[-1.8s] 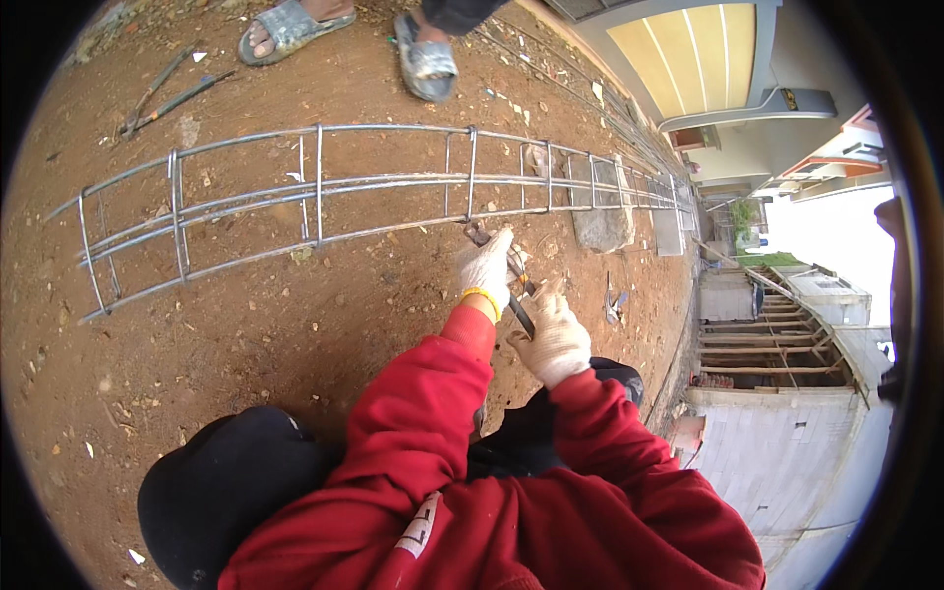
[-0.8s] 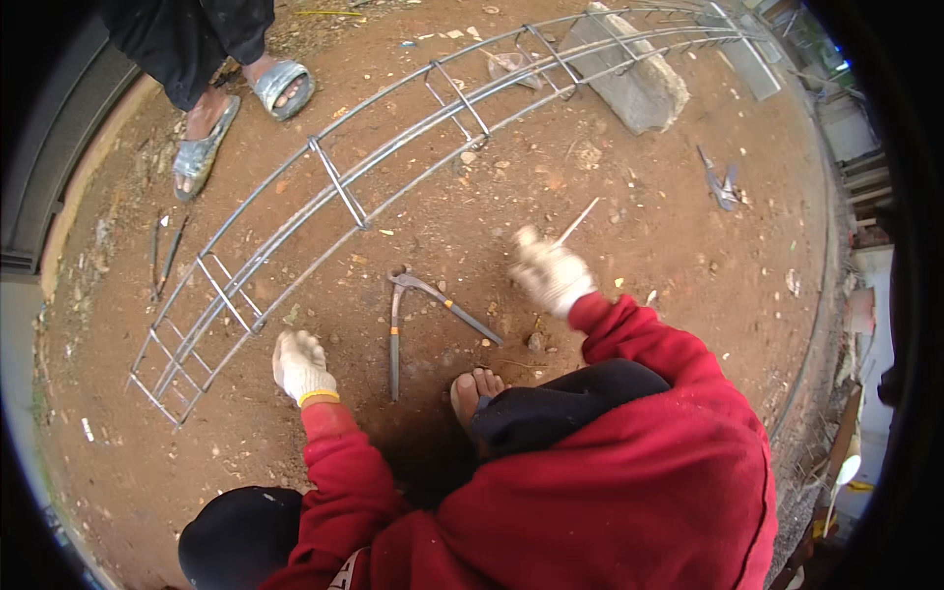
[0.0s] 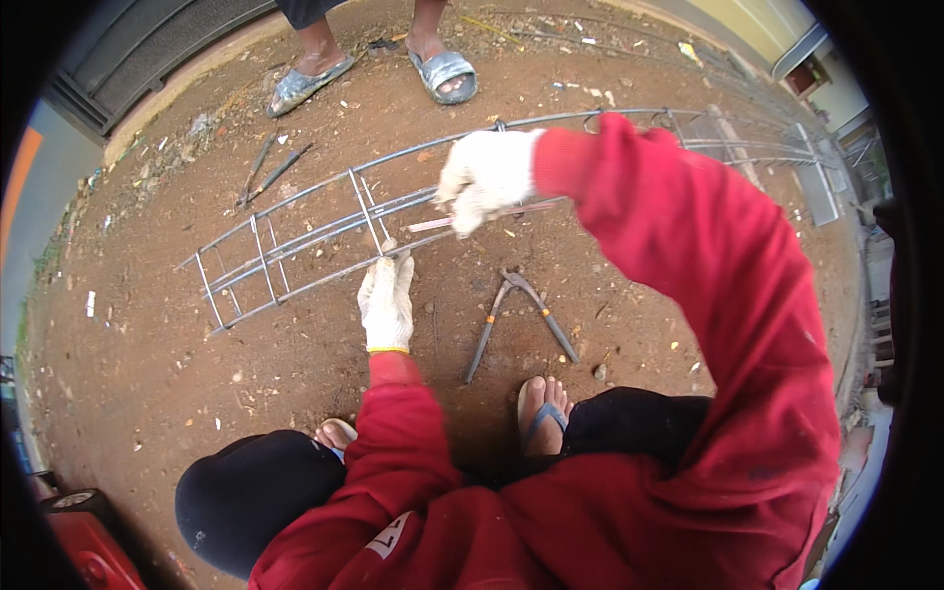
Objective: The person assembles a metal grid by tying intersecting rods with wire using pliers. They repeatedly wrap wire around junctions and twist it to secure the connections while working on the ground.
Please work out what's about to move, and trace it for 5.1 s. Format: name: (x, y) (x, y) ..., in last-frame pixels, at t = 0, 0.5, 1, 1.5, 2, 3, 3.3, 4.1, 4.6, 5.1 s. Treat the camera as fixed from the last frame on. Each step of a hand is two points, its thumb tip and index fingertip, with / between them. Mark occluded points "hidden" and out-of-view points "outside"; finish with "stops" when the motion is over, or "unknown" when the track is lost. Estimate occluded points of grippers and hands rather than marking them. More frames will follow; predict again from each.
short pale measuring stick: (434, 224) (429, 221) (415, 238) (406, 237) (597, 315) (611, 336) stops
square steel stirrup: (367, 214) (370, 208) (377, 206) (382, 202) (377, 198) (383, 198) (384, 208) (387, 219) stops
left hand: (382, 264)/(384, 247) (395, 260)/(395, 247) (404, 253)/(410, 247) (407, 250)/(412, 247) (405, 252)/(402, 236) (399, 252)/(402, 246) (398, 256)/(394, 246) (464, 271)/(450, 251) (482, 241)/(478, 221) (487, 235)/(485, 231)
right hand: (467, 231)/(466, 219) (447, 226)/(441, 215) (443, 231)/(434, 216) (438, 240)/(425, 222) (608, 305)/(610, 292) (408, 177)/(403, 161) (584, 264)/(586, 252) (613, 319)/(613, 309) (550, 272)/(547, 238) (548, 257)/(542, 218)

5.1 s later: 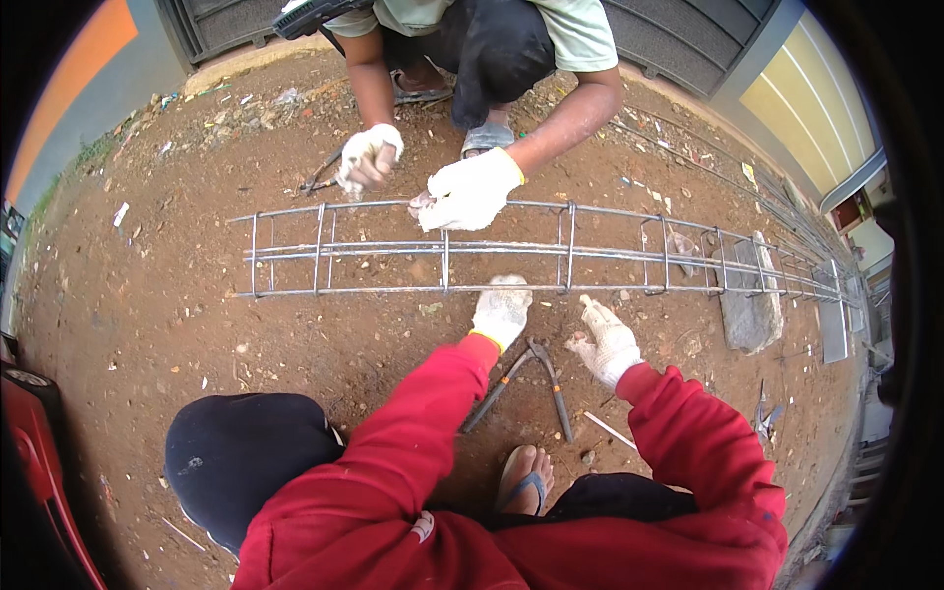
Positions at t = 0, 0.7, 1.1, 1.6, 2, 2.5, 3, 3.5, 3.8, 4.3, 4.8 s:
thin tie wire: (504, 289) (545, 359) hidden hidden hidden hidden hidden hidden hidden hidden hidden
left hand: (525, 302)/(523, 297) (523, 359)/(528, 353) (433, 366)/(438, 362) (425, 314)/(427, 304) (437, 295)/(441, 290) (459, 299)/(460, 285) (457, 299)/(458, 293) (460, 308)/(462, 306) (461, 300)/(462, 306) stops
right hand: (575, 338)/(581, 301) (572, 374)/(562, 373) (532, 318)/(531, 288) (510, 304)/(500, 279) (457, 286)/(446, 252) (445, 261)/(450, 243) (458, 315)/(447, 294) (482, 329)/(471, 307) (481, 306)/(467, 280) (512, 314)/(503, 296) (529, 330)/(542, 309)

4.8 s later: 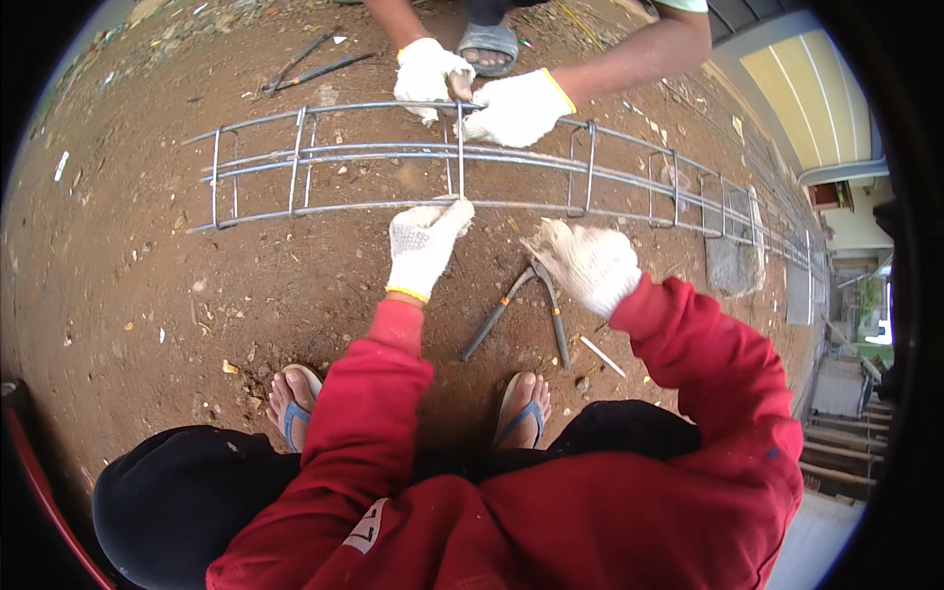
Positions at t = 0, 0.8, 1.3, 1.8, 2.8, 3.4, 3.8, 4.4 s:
thin tie wire: hidden hidden (498, 189) (462, 189) (465, 201) (455, 212) (461, 226) (450, 230)
left hand: (463, 209)/(462, 218) (470, 200)/(467, 204) (460, 199)/(461, 209) (459, 199)/(461, 213) (471, 214)/(460, 227) (470, 216)/(461, 228) (448, 224)/(454, 213) (439, 213)/(450, 212)
right hand: (543, 250)/(557, 228) (565, 242)/(569, 236) (525, 230)/(522, 178) (470, 209)/(469, 193) (470, 188)/(466, 186) (465, 200)/(459, 186) (497, 241)/(471, 215) (490, 271)/(463, 216)

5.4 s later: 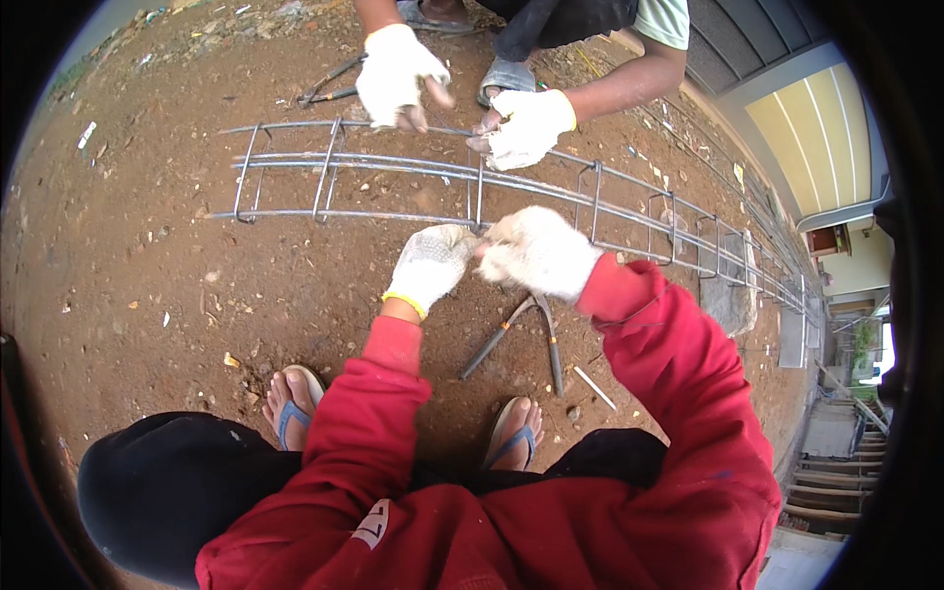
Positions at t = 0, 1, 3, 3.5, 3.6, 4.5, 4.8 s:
pliers with orange and grey handles: (531, 324) (531, 324) (512, 329) (485, 261) (489, 269) (494, 310) (496, 298)
thin tie wire: (475, 243) hidden (473, 225) (473, 225) (473, 225) (500, 230) (488, 222)
left hand: (468, 242)/(467, 245) (488, 254)/(468, 257) (470, 321)/(489, 309) (484, 284)/(501, 292) (485, 289)/(501, 295) (490, 274)/(513, 269) (470, 251)/(511, 259)
right hand: (489, 262)/(489, 268) (421, 293)/(425, 290) (543, 394)/(578, 392) (500, 337)/(543, 337) (499, 346)/(542, 344) (496, 353)/(511, 338) (508, 336)/(513, 327)

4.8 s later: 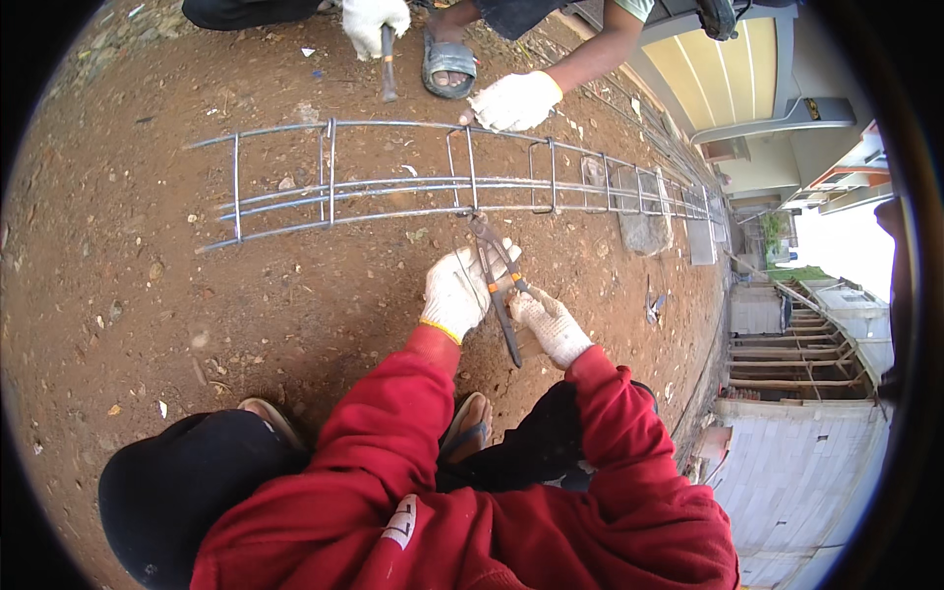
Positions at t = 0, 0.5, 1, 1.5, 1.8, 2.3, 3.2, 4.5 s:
pliers with orange and grey handles: (501, 280) (518, 290) (506, 284) (519, 286) (505, 264) (514, 285) (513, 283) (449, 338)
left hand: (461, 241)/(494, 240) (513, 224)/(527, 234) (517, 243)/(515, 255) (527, 251)/(525, 263) (479, 249)/(472, 270) (516, 229)/(516, 238) (513, 238)/(513, 244) (335, 212)/(322, 196)
right hand: (515, 308)/(510, 297) (551, 298)/(543, 300) (495, 346)/(504, 336) (531, 326)/(558, 295) (512, 306)/(507, 316) (566, 317)/(618, 307) (501, 359)/(545, 298) (546, 334)/(542, 312)

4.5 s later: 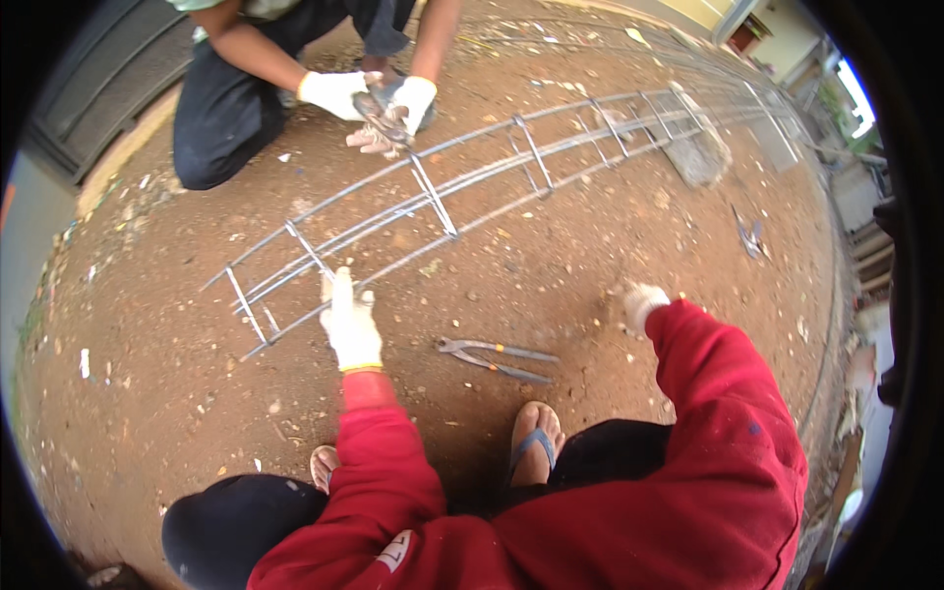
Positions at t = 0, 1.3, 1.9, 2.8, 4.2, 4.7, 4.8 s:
short pale measuring stick: hidden (621, 270) (459, 214) (364, 282) (363, 290) (367, 282) (360, 280)
square steel stirrup: (311, 254) (308, 250) (330, 242) (324, 244) (329, 250) (319, 252) (318, 244)
left hand: (337, 279)/(331, 269) (333, 285)/(336, 272) (335, 270)/(342, 256) (314, 278)/(367, 243) (341, 282)/(351, 281) (335, 282)/(347, 279) (337, 276)/(346, 273)
right hand: (625, 316)/(615, 293) (630, 288)/(636, 265) (525, 231)/(517, 208) (404, 277)/(390, 260) (410, 280)/(397, 257) stops

